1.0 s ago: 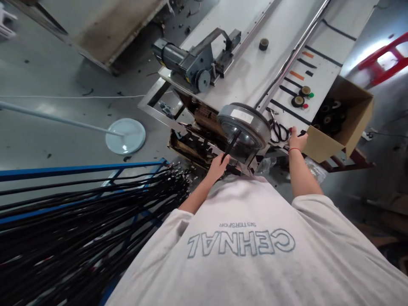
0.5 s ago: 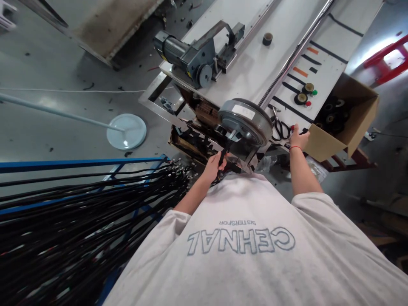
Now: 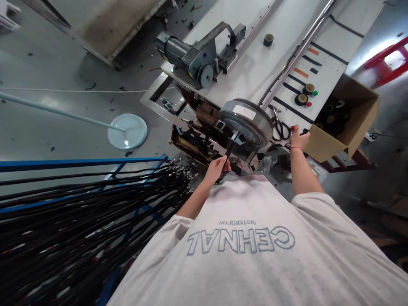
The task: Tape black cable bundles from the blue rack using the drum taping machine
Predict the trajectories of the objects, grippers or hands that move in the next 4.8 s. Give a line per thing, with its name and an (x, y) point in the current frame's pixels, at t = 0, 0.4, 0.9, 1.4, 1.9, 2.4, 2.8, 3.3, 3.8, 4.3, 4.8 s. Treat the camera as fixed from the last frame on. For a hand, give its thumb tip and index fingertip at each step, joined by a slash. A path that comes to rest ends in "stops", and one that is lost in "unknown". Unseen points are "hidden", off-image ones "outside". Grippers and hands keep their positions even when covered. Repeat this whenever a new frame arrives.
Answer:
black cable bundle: (226, 159) (228, 153) (221, 154) (221, 171) (223, 161) (231, 151) (226, 163) (231, 149) (228, 151) (231, 145) (235, 139)
left hand: (229, 155)/(230, 166) (228, 145)/(228, 161) (221, 157)/(219, 160) (222, 164)/(227, 173) (224, 160)/(227, 159) (233, 144)/(236, 150) (227, 168)/(225, 174) (231, 150)/(231, 158) (233, 143)/(228, 153) unknown
right hand: (297, 125)/(305, 132) (296, 126)/(304, 132) (297, 126)/(305, 131) (297, 125)/(306, 131) (297, 126)/(305, 131) (297, 126)/(305, 131) (299, 126)/(306, 131) (298, 126)/(305, 131) (257, 93)/(257, 99) (223, 88)/(228, 99) (229, 86)/(232, 101)

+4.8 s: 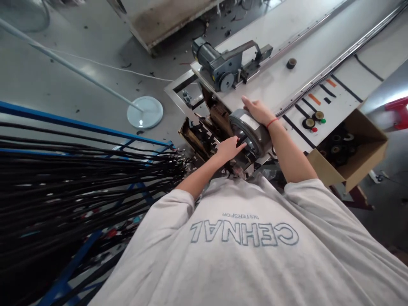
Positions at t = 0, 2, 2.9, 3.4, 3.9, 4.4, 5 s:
black cable bundle: (237, 144) (217, 166) (230, 155) (217, 178) (218, 182) (229, 165) (213, 192)
gray sliding clamp with lever: outside outside outside outside outside (285, 104) (292, 92)
left hand: (244, 145)/(238, 145) (213, 178)/(212, 182) (232, 153)/(233, 157) (223, 171)/(225, 184) (211, 168)/(215, 177) (228, 156)/(223, 171) (198, 191)/(209, 199)
right hand: (243, 97)/(243, 110) (219, 150)/(223, 156) unknown

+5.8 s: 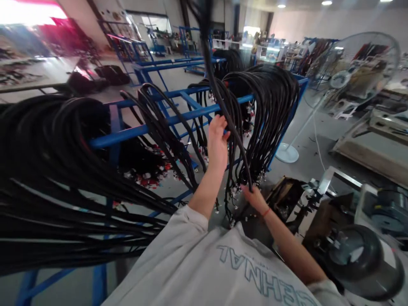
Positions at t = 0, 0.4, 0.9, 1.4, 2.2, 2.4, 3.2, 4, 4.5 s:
black cable bundle: (229, 123) (188, 116) (188, 116) (188, 116) hidden hidden hidden hidden hidden
black cable bundle: hidden (230, 111) (237, 152) (243, 120) (384, 252) (355, 244) (309, 226) (313, 230) (310, 232)
left hand: (220, 125)/(227, 120) (198, 166)/(200, 162) (239, 155)/(241, 159) (245, 115)/(247, 122) (355, 250)/(343, 244) (340, 240)/(325, 240) (303, 215)/(293, 212) (319, 225)/(310, 226) (306, 228)/(302, 231)
right hand: (241, 186)/(245, 197) (221, 122)/(222, 125) unknown

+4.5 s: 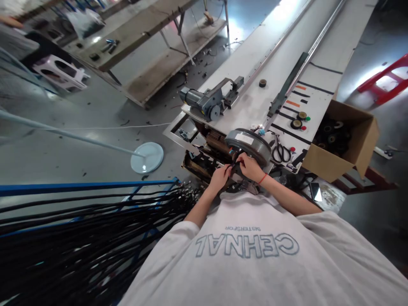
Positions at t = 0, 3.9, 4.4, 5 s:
black cable bundle: (233, 165) (225, 182) (180, 221) (220, 170)
left hand: (231, 167)/(233, 169) (227, 187)/(225, 189) (179, 212)/(180, 218) (225, 174)/(224, 180)
right hand: (240, 163)/(236, 160) (299, 126)/(297, 122) (299, 127)/(299, 121) (285, 147)/(299, 149)

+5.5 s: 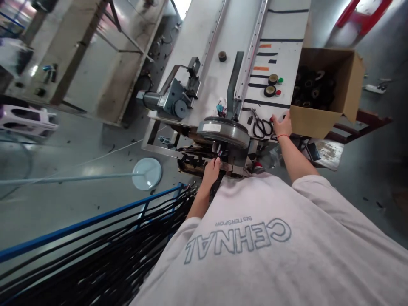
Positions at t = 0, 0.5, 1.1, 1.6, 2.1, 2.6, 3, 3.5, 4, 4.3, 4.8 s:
black cable bundle: (217, 158) (216, 160) (217, 164) (213, 172) (217, 160) (219, 162) (218, 165) (218, 169) (222, 159) (218, 163) (214, 177)
left hand: (218, 158)/(219, 166) (217, 162)/(218, 169) (219, 164)/(219, 172) (213, 174)/(216, 181) (219, 161)/(223, 168) (220, 162)/(223, 169) unknown

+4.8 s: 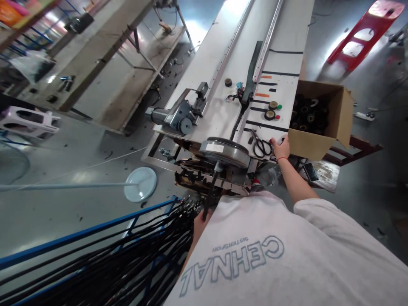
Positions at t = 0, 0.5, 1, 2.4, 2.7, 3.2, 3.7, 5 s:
black cable bundle: (211, 194) (213, 189) (215, 178) (220, 169) (233, 117) (234, 118) (216, 176) (217, 180)
black-handled scissors: (261, 145) (261, 145) (261, 145) (256, 144) (259, 152) (230, 183) (262, 153) (256, 150)
left hand: (211, 209)/(210, 217) (217, 193)/(215, 201) (219, 181)/(219, 184) (225, 168)/(220, 167) (208, 159)/(205, 160) (205, 161)/(198, 158) (214, 167)/(217, 163) (221, 185)/(218, 194)
right hand: (271, 139)/(286, 135) (271, 139)/(285, 135) (271, 139)/(284, 136) (253, 146)/(254, 143) (255, 164)/(257, 160) (222, 171)/(232, 188) (258, 157)/(264, 162) (272, 119)/(277, 107)

